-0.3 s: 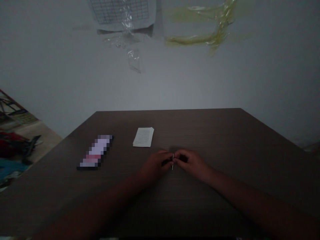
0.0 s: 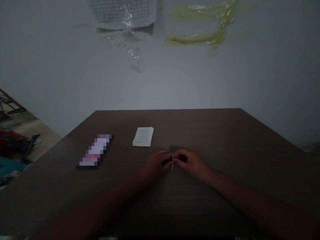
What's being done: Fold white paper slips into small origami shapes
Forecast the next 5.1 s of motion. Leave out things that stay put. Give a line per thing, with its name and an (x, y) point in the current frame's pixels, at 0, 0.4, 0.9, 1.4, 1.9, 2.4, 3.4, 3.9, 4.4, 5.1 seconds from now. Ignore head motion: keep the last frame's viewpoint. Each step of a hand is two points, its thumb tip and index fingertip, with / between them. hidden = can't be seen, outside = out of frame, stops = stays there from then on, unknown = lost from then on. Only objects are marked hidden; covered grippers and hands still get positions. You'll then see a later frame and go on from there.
left hand: (170, 163)/(177, 163) (169, 162)/(175, 162) (169, 162)/(173, 159) (170, 161)/(173, 158) (169, 162)/(173, 162) (166, 164)/(173, 167) (163, 172)/(168, 172) (163, 168)/(170, 168) (162, 172)/(169, 169) (163, 173)/(167, 172)
right hand: (172, 161)/(174, 163) (172, 160)/(172, 162) (172, 158)/(171, 159) (172, 158)/(171, 159) (172, 161)/(170, 161) (174, 163)/(170, 167) (179, 170)/(170, 169) (176, 174)/(168, 168) (175, 170)/(168, 167) (175, 172)/(168, 169)

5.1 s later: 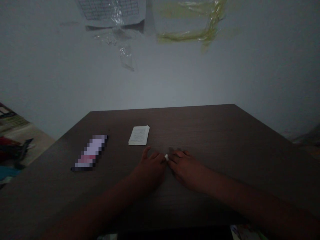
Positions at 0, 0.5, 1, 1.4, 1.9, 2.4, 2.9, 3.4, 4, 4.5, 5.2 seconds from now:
folded white paper boat: (166, 157) (166, 157) (168, 161) (166, 159) (167, 158) (167, 156) (168, 159) (167, 157) (165, 147) (165, 150) (168, 151)
left hand: (160, 170)/(163, 169) (161, 170)/(164, 171) (162, 163)/(164, 165) (162, 161)/(161, 160) (164, 161)/(165, 159) (166, 158)/(167, 160) (166, 158)/(168, 162) (164, 154)/(165, 157) (158, 146)/(156, 149) (159, 154)/(162, 150) (162, 156)/(165, 157)
right hand: (171, 169)/(165, 166) (171, 171)/(163, 165) (170, 161)/(167, 163) (168, 160)/(164, 158) (168, 161)/(168, 158) (166, 157)/(169, 159) (166, 159)/(168, 160) (168, 154)/(170, 157) (171, 149)/(174, 150) (171, 151)/(173, 153) (170, 156)/(166, 152)

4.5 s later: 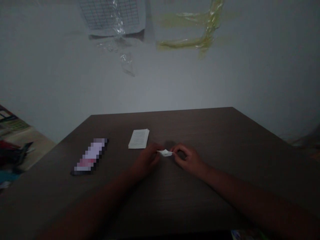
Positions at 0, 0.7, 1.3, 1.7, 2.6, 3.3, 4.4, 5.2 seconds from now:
folded white paper boat: (166, 153) (168, 154) (167, 155) (168, 156) (172, 163) (172, 164) stops
left hand: (159, 157)/(162, 153) (162, 159)/(165, 160) (165, 159)/(162, 155) (166, 159)/(162, 159) (168, 167)/(168, 172) (170, 170)/(173, 163) (168, 173)/(172, 161) (168, 173)/(172, 161)
right hand: (171, 154)/(173, 156) (170, 158)/(167, 155) (168, 156)/(171, 156) (167, 160)/(168, 154) (170, 154)/(169, 154) (170, 159)/(171, 162) (172, 168)/(170, 163) (172, 159)/(170, 162)

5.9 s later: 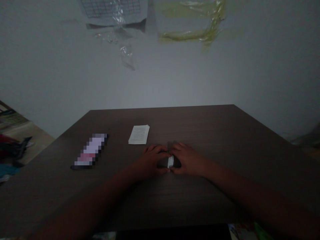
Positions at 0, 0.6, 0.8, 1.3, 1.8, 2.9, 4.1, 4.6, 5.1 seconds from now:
folded white paper boat: (170, 161) (168, 161) (168, 161) (168, 161) (168, 158) (170, 157) (166, 153) (168, 145) (170, 142)
left hand: (166, 170)/(171, 157) (165, 161)/(167, 159) (162, 159)/(166, 158) (164, 159)/(164, 161) (163, 161)/(168, 160) (164, 165)/(171, 164) (160, 155)/(163, 155) (153, 149)/(153, 142) (153, 149)/(150, 143)
right hand: (170, 168)/(166, 157) (168, 163)/(162, 156) (168, 163)/(161, 156) (166, 173)/(161, 154) (170, 155)/(170, 158) (172, 148)/(173, 151) (170, 153)/(169, 154) (173, 147)/(172, 149) (175, 144)/(173, 145)

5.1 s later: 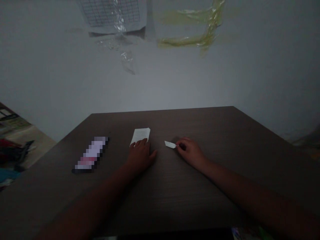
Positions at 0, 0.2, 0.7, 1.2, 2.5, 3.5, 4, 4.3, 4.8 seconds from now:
folded white paper boat: (170, 145) (168, 143) (167, 138) stops
white printed paper slip: hidden hidden (137, 136) (132, 138) (164, 160) (170, 163) (168, 158) stops
left hand: (153, 151)/(151, 145) (152, 151)/(151, 145) (140, 146)/(145, 148) (140, 144)/(145, 145) (160, 153)/(162, 151) (165, 168)/(169, 165) (161, 163)/(164, 155) (161, 162)/(164, 156) (160, 159)/(164, 156)
right hand: (176, 146)/(173, 147) (174, 148)/(172, 149) (171, 153)/(165, 141) (170, 158)/(163, 149) (171, 159)/(167, 159) (172, 159)/(166, 161) (171, 160)/(167, 162) (171, 163)/(166, 163) (170, 164)/(166, 166)

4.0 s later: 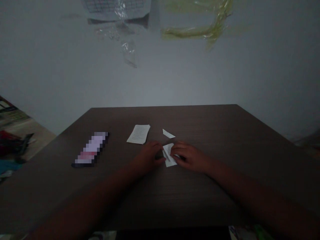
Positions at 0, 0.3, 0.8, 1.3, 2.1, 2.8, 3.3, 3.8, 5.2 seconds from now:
right hand: (172, 157)/(168, 159) (172, 160)/(167, 160) (171, 161)/(167, 163) (170, 163)/(165, 162) (169, 163)/(164, 162) (170, 163)/(164, 161) (170, 164)/(164, 161) (172, 164)/(164, 161) (174, 157)/(172, 159)

